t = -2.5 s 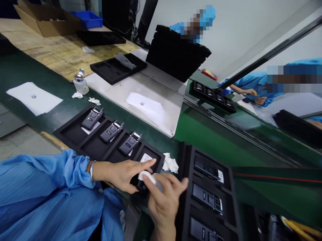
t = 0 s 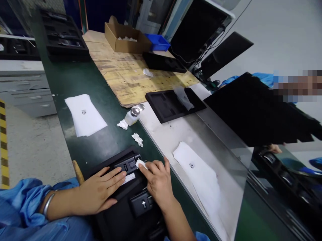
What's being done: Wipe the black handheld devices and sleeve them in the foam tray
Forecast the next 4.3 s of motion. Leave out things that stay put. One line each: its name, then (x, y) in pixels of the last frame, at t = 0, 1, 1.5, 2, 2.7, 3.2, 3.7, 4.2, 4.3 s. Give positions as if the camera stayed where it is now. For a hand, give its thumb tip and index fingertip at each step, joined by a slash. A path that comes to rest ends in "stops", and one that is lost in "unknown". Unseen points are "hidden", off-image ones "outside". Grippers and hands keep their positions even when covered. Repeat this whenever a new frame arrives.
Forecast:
white wiping cloth: (140, 163) (137, 156) (170, 199) (168, 214) (159, 186) outside outside outside outside
left hand: (114, 197)/(127, 181) (114, 194)/(127, 180) (121, 238)/(139, 220) (125, 236)/(145, 223) (122, 229)/(144, 223) outside/(147, 239) outside outside outside
right hand: (150, 172)/(139, 165) (144, 162)/(135, 157) (182, 208)/(169, 199) (178, 217)/(165, 211) (171, 200)/(160, 191) outside outside outside outside

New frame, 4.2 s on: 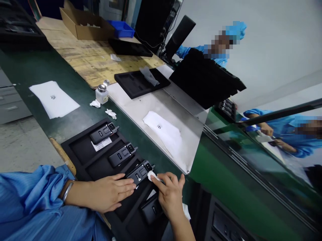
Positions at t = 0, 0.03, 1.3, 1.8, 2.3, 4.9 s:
white wiping cloth: (152, 176) (152, 179) hidden (173, 201) (173, 214) (104, 140)
left hand: (121, 207)/(136, 192) (121, 207)/(136, 192) (122, 210)/(128, 206) outside/(149, 232) outside/(151, 229) (58, 139)/(67, 131)

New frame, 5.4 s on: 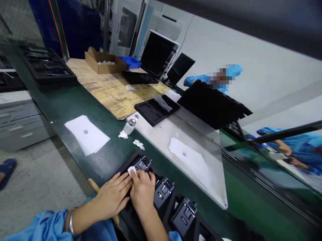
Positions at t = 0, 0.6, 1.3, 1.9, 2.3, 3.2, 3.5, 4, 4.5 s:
white wiping cloth: (132, 171) (139, 169) (164, 195) (155, 200) (166, 213) (182, 220) (183, 219) outside outside
left hand: (126, 197)/(134, 184) (128, 196)/(134, 187) outside/(158, 216) (147, 239)/(157, 214) (148, 237)/(159, 219) outside outside outside outside
right hand: (138, 179)/(132, 171) (143, 178)/(135, 169) (173, 206)/(163, 195) (167, 208)/(155, 196) (179, 222)/(166, 212) (194, 235)/(181, 219) (192, 231)/(179, 216) outside outside

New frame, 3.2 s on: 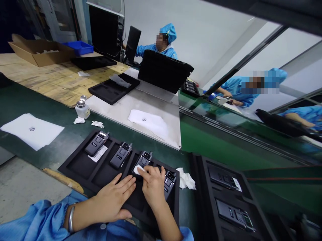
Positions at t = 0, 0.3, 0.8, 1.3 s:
white wiping cloth: (138, 169) (138, 168) (168, 188) (161, 191)
left hand: (129, 216)/(137, 187) (129, 215)/(138, 186) (145, 234)/(157, 209) (153, 234)/(164, 211)
right hand: (148, 175)/(137, 169) (145, 173)/(134, 167) (176, 195)/(168, 188) (171, 198)/(160, 188)

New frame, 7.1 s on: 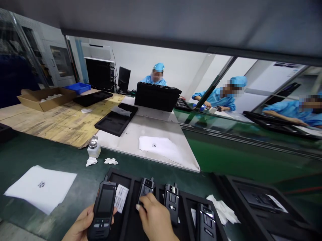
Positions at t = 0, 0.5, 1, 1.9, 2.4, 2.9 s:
black handheld device: (104, 210) (104, 212) (103, 215) (109, 204) (111, 199) (111, 199)
black handheld device: (146, 190) (146, 190) (146, 190) (146, 190) (157, 197) outside
right hand: (142, 204)/(138, 201) (126, 190)/(123, 186) (117, 174)/(117, 175) (121, 172)/(122, 174) (173, 238)/outside unknown

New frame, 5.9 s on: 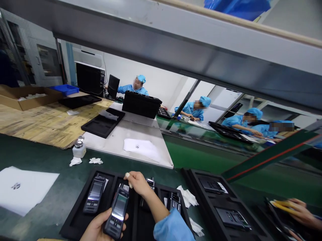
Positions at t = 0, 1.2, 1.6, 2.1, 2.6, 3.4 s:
black handheld device: (117, 212) (123, 200) stops
black handheld device: (149, 187) (149, 187) (152, 190) (154, 221) (153, 223) (132, 218)
left hand: (114, 208)/(122, 210) (145, 219)/(138, 193) (153, 195)/(149, 174) (159, 225)/(142, 195) (155, 229)/(140, 196) (139, 228)/(126, 194)
right hand: (126, 176)/(125, 183) (172, 207)/(168, 212) (170, 233)/(165, 233) (170, 235)/(164, 233) (163, 218)/(158, 205) (153, 194)/(150, 191)

